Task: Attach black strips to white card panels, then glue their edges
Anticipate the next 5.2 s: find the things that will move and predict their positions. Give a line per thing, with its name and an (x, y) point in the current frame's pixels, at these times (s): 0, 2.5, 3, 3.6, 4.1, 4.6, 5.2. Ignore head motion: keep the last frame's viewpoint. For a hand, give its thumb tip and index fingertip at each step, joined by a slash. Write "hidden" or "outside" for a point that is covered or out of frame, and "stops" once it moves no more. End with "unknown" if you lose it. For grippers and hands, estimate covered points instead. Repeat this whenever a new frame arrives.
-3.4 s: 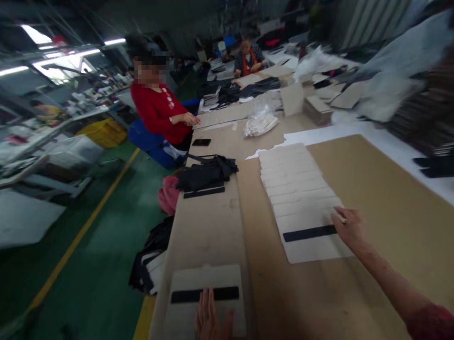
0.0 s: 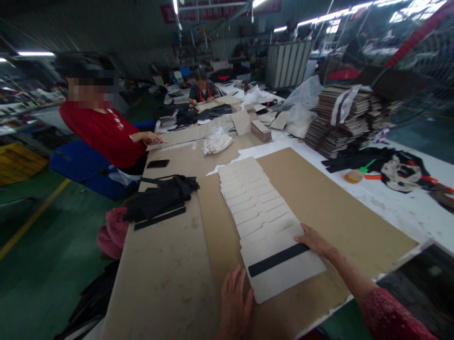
glue bottle with green nozzle: (355, 176) hidden hidden (313, 254) (313, 272) (300, 259) (299, 259)

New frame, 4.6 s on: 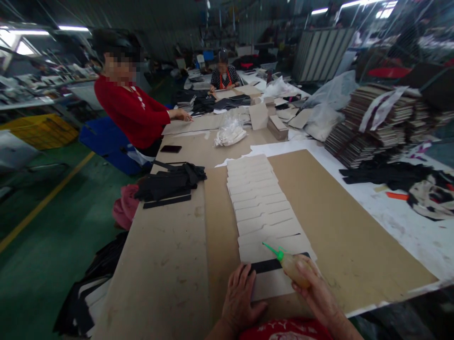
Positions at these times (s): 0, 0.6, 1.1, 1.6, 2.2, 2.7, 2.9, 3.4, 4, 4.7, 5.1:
glue bottle with green nozzle: (296, 268) (295, 268) (290, 267) (275, 265) (266, 264) (265, 264) (262, 266) (268, 263) (279, 260) (292, 255) (304, 250)
left hand: (263, 304)/(257, 273) (263, 296)/(258, 271) (263, 293)/(256, 271) (254, 285)/(253, 267) (255, 285)/(255, 266) (257, 286)/(255, 267) (256, 285)/(255, 267) (256, 285)/(255, 267) (253, 283)/(255, 266) (257, 283)/(255, 266) (258, 283)/(255, 266)
right hand: (299, 262)/(297, 259) (297, 265)/(296, 260) (289, 267)/(292, 259) (272, 269)/(274, 256) (265, 268)/(263, 256) (268, 268)/(262, 255) (266, 271)/(259, 258) (271, 268)/(263, 255) (282, 263)/(276, 250) (290, 257)/(288, 247) (299, 251)/(300, 246)

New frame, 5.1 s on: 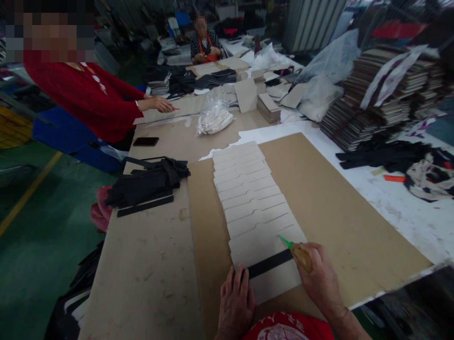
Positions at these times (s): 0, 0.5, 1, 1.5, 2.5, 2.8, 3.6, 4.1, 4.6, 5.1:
glue bottle with green nozzle: (302, 255) (314, 249) (317, 247) (311, 252) (304, 237) (299, 240) (282, 245) (264, 257) (254, 260) (258, 256)
right hand: (296, 256)/(297, 249) (307, 249)/(310, 242) (310, 247)/(314, 241) (304, 251)/(310, 245) (298, 237)/(302, 232) (292, 241)/(295, 234) (277, 246)/(278, 240) (262, 256)/(261, 249) (253, 261)/(249, 253) (253, 258)/(255, 249)

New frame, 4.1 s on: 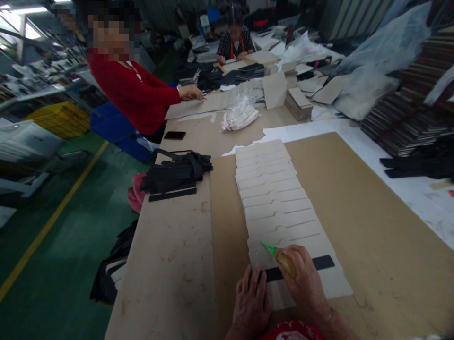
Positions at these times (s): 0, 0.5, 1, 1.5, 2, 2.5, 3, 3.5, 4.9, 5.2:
glue bottle with green nozzle: (285, 262) (274, 263) (279, 259) (277, 239) (276, 238) (285, 238) (280, 241) (292, 237) (311, 232) (314, 230)
left hand: (266, 292)/(266, 273) (266, 293)/(266, 274) (264, 294)/(265, 275) (244, 239)/(249, 231) (250, 243)/(254, 232) (251, 243)/(254, 233) (250, 242)/(254, 233) (251, 242)/(253, 232) (248, 241)/(252, 231) (247, 240)/(252, 232)
right hand: (283, 260)/(283, 253) (273, 264)/(270, 254) (274, 260)/(276, 251) (272, 238)/(276, 230) (272, 239)/(273, 231) (281, 239)/(280, 231) (280, 241)/(278, 233) (291, 236)/(289, 229) (307, 232)/(307, 226) (310, 230)/(310, 224)

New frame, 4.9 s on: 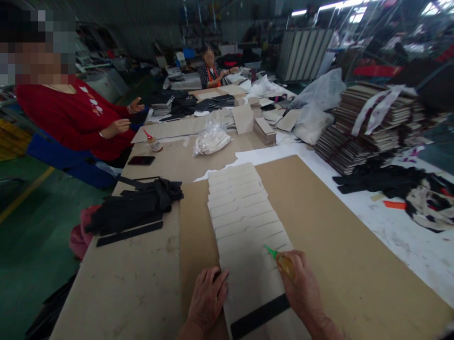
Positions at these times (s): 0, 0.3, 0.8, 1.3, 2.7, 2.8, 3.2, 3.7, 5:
glue bottle with green nozzle: (285, 264) (288, 261) (295, 260) (305, 254) (291, 243) (283, 244) (275, 245) (266, 247) (251, 252)
right hand: (281, 264)/(281, 257) (284, 261)/(284, 254) (292, 259)/(291, 252) (300, 253)/(302, 248) (285, 243)/(290, 237) (281, 244)/(283, 238) (273, 246)/(275, 239) (261, 248)/(263, 241) (248, 254)/(247, 245)

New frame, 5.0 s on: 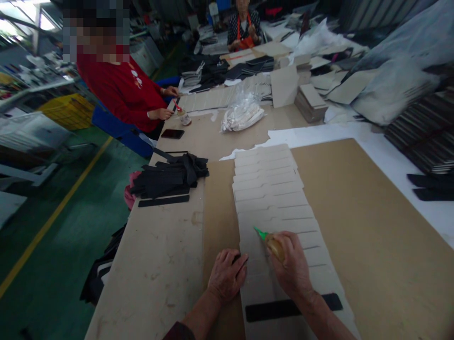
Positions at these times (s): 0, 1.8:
glue bottle with green nozzle: (275, 246) (341, 230)
right hand: (272, 247)/(272, 238) (330, 229)/(343, 225)

